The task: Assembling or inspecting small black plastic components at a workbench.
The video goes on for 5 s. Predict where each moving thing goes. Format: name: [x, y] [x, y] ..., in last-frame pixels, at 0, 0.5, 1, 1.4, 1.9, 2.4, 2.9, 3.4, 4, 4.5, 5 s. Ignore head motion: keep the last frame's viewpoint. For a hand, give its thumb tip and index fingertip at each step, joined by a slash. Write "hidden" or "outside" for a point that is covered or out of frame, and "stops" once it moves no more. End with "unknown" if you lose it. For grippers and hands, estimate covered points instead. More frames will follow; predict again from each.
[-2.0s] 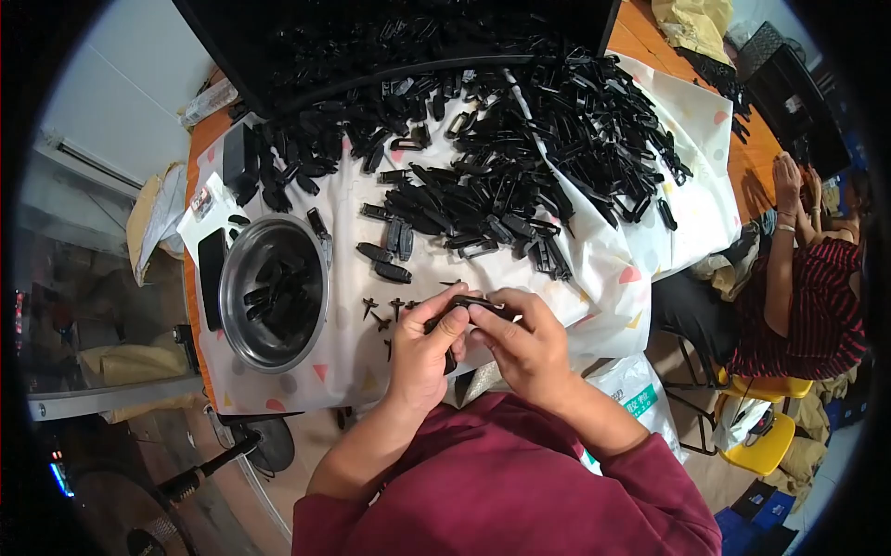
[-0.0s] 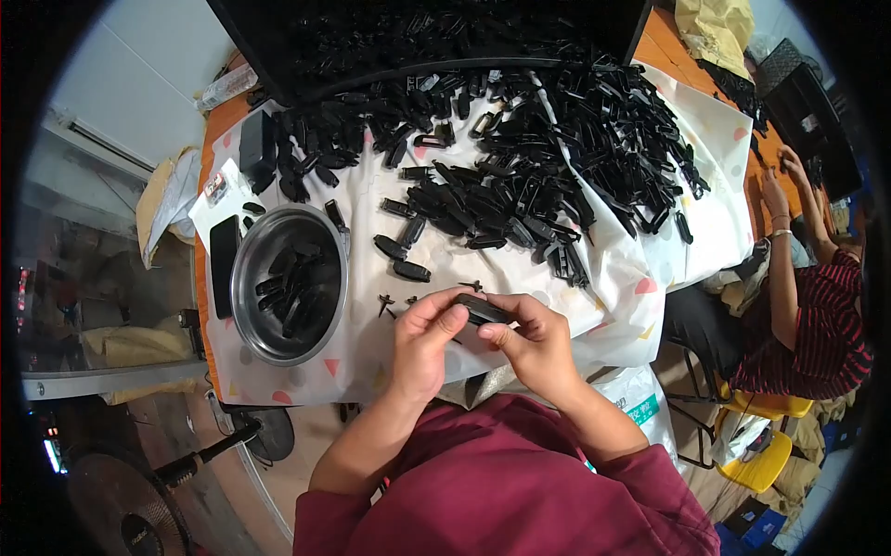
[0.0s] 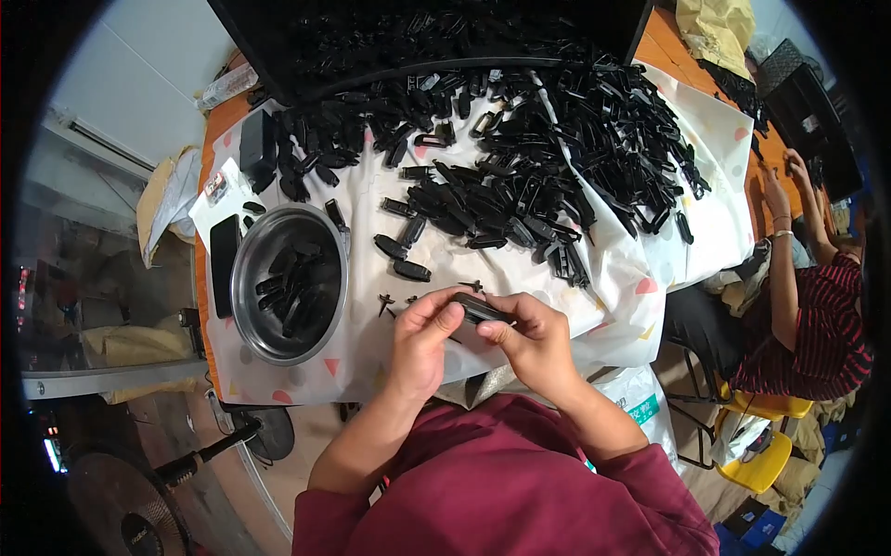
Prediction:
black plastic clip body: [412, 231] [419, 227] [467, 276] [463, 287] [467, 309] [479, 325] [456, 330] [433, 335] [448, 346] [461, 355] hidden
black oval plastic clip body: [411, 271] [411, 271] [411, 271] [411, 271] [411, 271] [411, 271] [417, 272] [432, 281] [458, 297] [487, 306] hidden
black plastic loop lever: hidden hidden [433, 226] [433, 226] [433, 226] [433, 226] [457, 242] [481, 259] [493, 294] hidden hidden
left hand: [457, 305]/[468, 291] [414, 246]/[399, 239] [475, 298]/[470, 261] [479, 303]/[469, 263] [478, 326]/[467, 293] [457, 317]/[473, 302] [404, 284]/[405, 266] [449, 294]/[453, 277] [464, 306]/[454, 277] [473, 311]/[474, 286] [302, 267]/[292, 247]
right hand: [481, 328]/[485, 305] [505, 262]/[505, 253] [487, 287]/[493, 266] [490, 302]/[504, 275] [511, 329]/[498, 302] [483, 340]/[490, 326] [418, 232]/[426, 214] [482, 269]/[478, 239] [506, 307]/[500, 276] [492, 323]/[499, 291] [543, 205]/[527, 185]

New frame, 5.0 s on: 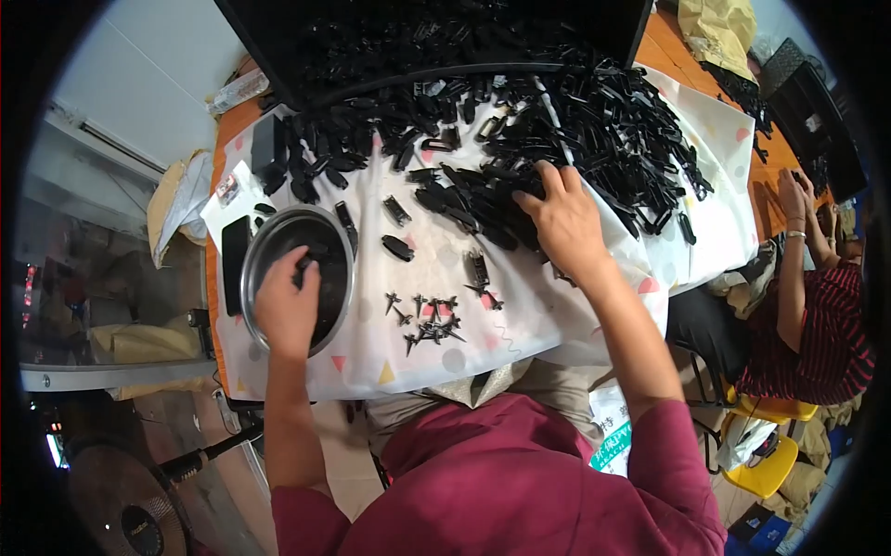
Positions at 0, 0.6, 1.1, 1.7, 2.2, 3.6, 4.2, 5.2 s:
black oval plastic clip body: [398, 247] [457, 265] [467, 294] [487, 316] hidden hidden hidden hidden
black plastic loop lever: hidden [517, 258] [494, 298] hidden hidden hidden hidden hidden
black plastic clip body: [476, 268] [476, 268] [476, 268] [476, 268] hidden [455, 293] hidden hidden
left hand: [311, 266]/[302, 247] [446, 279]/[451, 256] [456, 305]/[465, 276] [463, 310]/[478, 293] [468, 288]/[478, 272] [439, 295]/[442, 277] [334, 256]/[316, 229] [458, 293]/[453, 256]
right hand: [545, 207]/[529, 188] [523, 268]/[523, 236] [520, 321]/[500, 290] [485, 334]/[491, 313] [469, 227]/[478, 215] [469, 302]/[471, 288] [452, 227]/[463, 208] [497, 292]/[486, 263]

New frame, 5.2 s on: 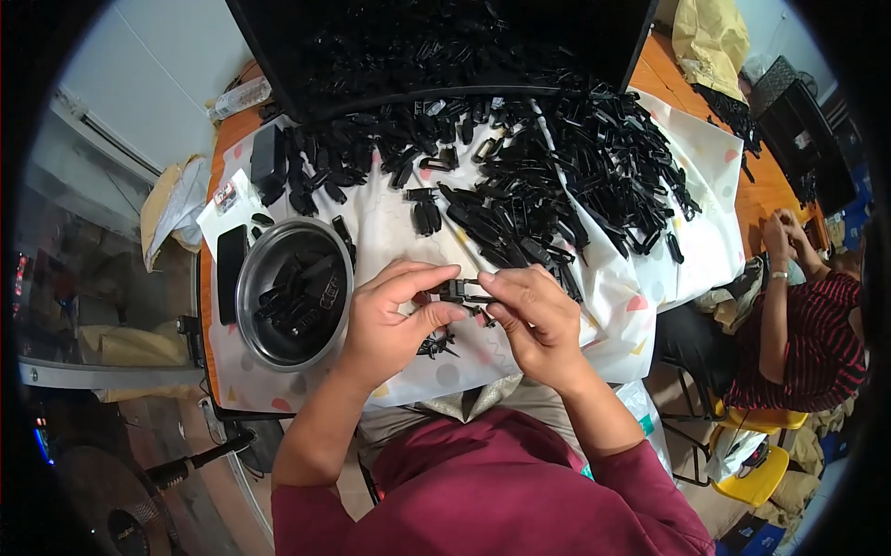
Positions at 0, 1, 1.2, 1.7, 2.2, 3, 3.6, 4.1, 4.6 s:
black plastic clip: [457, 291] [460, 330] [455, 321] hidden hidden hidden hidden hidden hidden
black plastic clip body: [421, 287] [421, 287] [421, 287] [428, 281] [477, 303] [477, 306] [484, 319] [491, 304] [456, 292]
left hand: [457, 309]/[454, 272] [432, 330]/[442, 307] [420, 315]/[433, 297] [422, 292]/[419, 285] [481, 309]/[471, 276] [484, 331]/[474, 288] [485, 341]/[481, 308] [462, 297]/[477, 286] [449, 254]/[461, 263]
right hand: [494, 308]/[486, 279] [461, 344]/[470, 320] [456, 335]/[465, 317] [522, 214]/[523, 205] [501, 286]/[487, 245] [518, 324]/[515, 294] [516, 340]/[502, 309] [492, 317]/[495, 294] [533, 278]/[536, 269]

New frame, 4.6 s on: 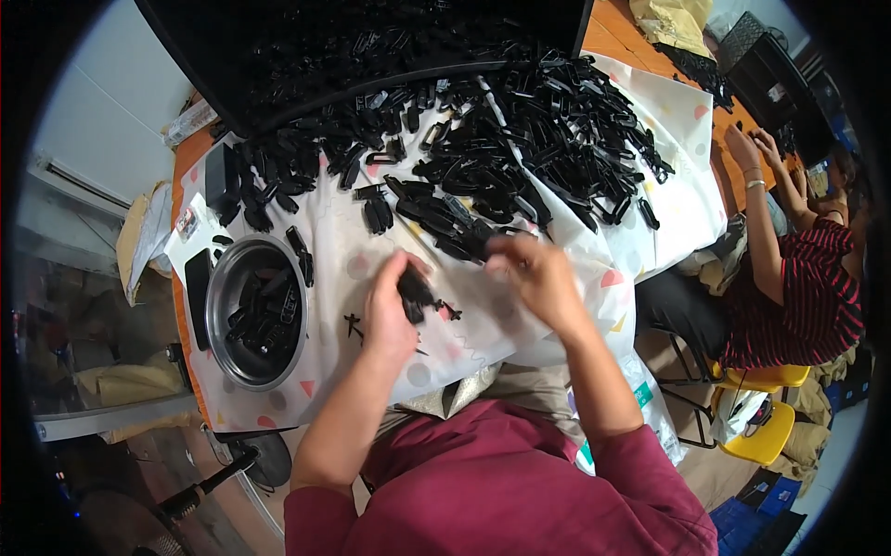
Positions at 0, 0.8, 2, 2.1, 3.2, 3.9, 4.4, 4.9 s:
black plastic clip: hidden [467, 291] [381, 312] [330, 295] hidden hidden hidden hidden
black plastic clip: hidden hidden hidden hidden [414, 273] [451, 310] [471, 301] [473, 255]
left hand: [403, 252]/[418, 258] [461, 308]/[465, 271] [367, 312]/[368, 291] [333, 301]/[326, 279] [418, 290]/[419, 263] [441, 322]/[444, 294] [447, 300]/[454, 283] [453, 238]/[464, 234]
right hand: [497, 265]/[499, 255] [507, 269]/[496, 259] [475, 295]/[483, 283] [490, 265]/[497, 255] [496, 309]/[483, 290] [468, 305]/[469, 310] [467, 316]/[472, 296] [495, 252]/[493, 237]

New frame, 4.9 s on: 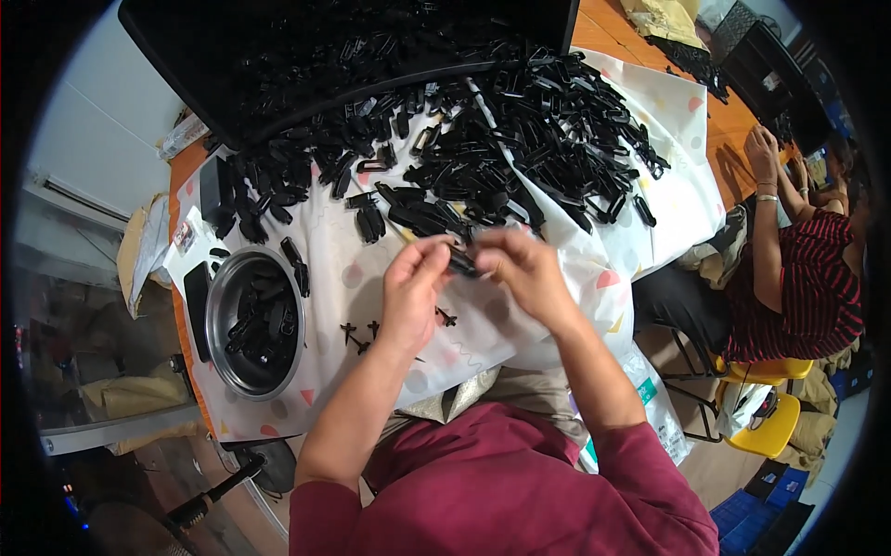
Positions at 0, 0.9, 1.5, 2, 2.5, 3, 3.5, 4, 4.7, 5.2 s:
left hand: [440, 244]/[451, 239] [408, 279]/[403, 259] [290, 326]/[270, 311] [252, 369]/[235, 347] [257, 378]/[236, 347] [256, 408]/[231, 380] [265, 429]/[232, 394] [259, 437]/[228, 415] [267, 421]/[227, 391] [274, 398]/[231, 362]
right hand: [483, 256]/[480, 240] [415, 263]/[410, 233] [283, 282]/[282, 253] [258, 383]/[242, 349] [265, 428]/[248, 381] [284, 452]/[248, 416] [300, 471]/[254, 449] [300, 502]/[243, 468] unknown

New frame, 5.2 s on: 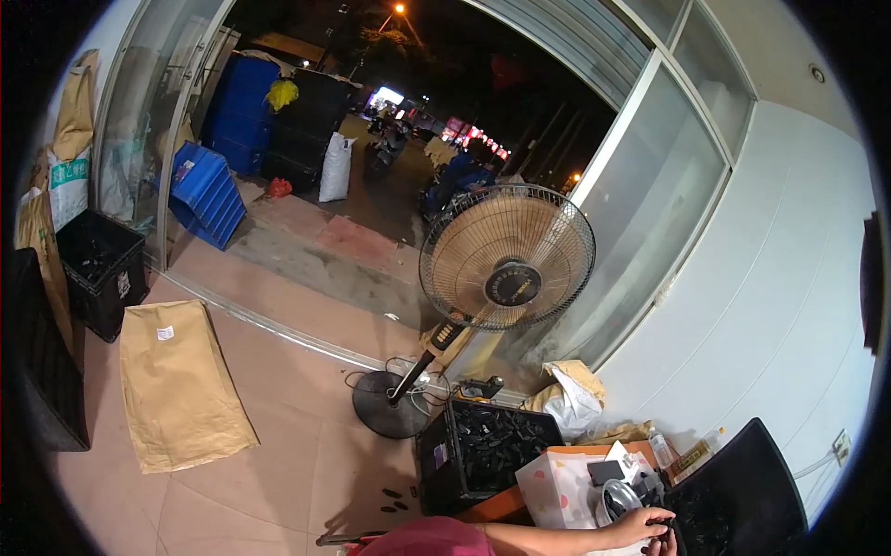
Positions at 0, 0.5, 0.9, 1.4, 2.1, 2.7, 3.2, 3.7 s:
black plastic clip: hidden hidden hidden hidden [634, 555] outside hidden hidden
left hand: [664, 530]/[673, 516] [657, 537]/[661, 529] [648, 543]/[654, 532] [621, 549]/[631, 538] outside/[636, 552] outside outside outside
right hand: [656, 544]/[668, 533] [648, 550]/[661, 541] outside/[650, 551] outside outside outside outside outside

